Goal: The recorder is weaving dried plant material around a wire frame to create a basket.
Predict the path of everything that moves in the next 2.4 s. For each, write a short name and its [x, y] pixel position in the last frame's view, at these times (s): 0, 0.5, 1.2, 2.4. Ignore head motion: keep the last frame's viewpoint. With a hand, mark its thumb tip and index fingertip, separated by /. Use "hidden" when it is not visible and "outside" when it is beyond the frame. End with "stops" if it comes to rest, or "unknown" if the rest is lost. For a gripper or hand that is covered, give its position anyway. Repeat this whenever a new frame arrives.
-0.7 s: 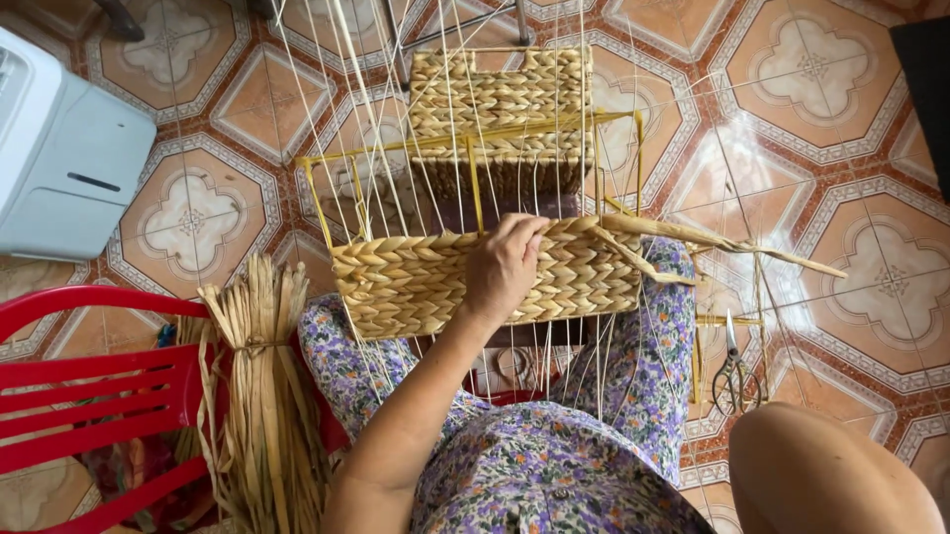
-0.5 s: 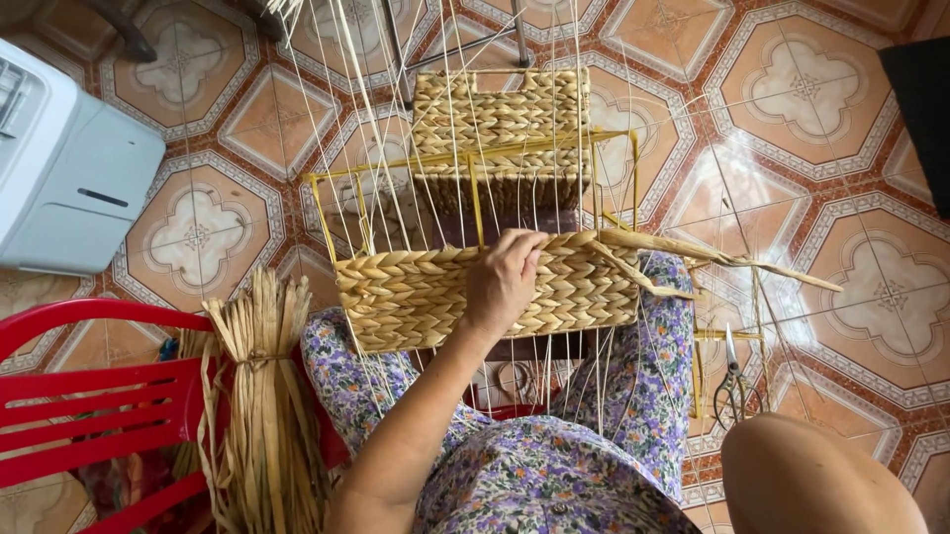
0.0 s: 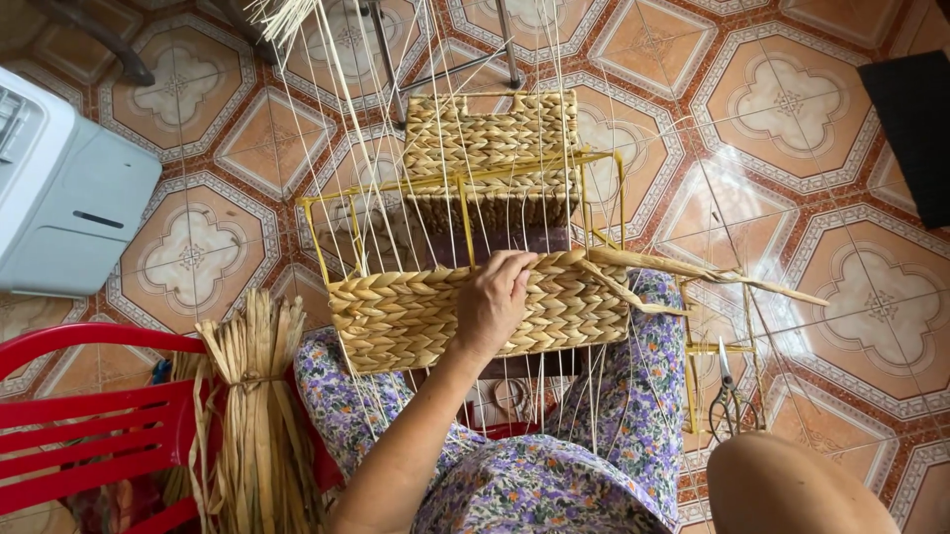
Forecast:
long dried plant strand: [701, 273] [701, 273] [701, 273] [654, 314]
short dried plant strand: [629, 297] [629, 297] [613, 300] [670, 223]
left hand: [528, 269]/[529, 259] [528, 270]/[531, 258] [586, 236]/[579, 227] [598, 247]/[596, 250]
right hand: [820, 415]/[815, 403] [783, 450]/[775, 422] [614, 309]/[617, 296] [653, 235]/[641, 234]

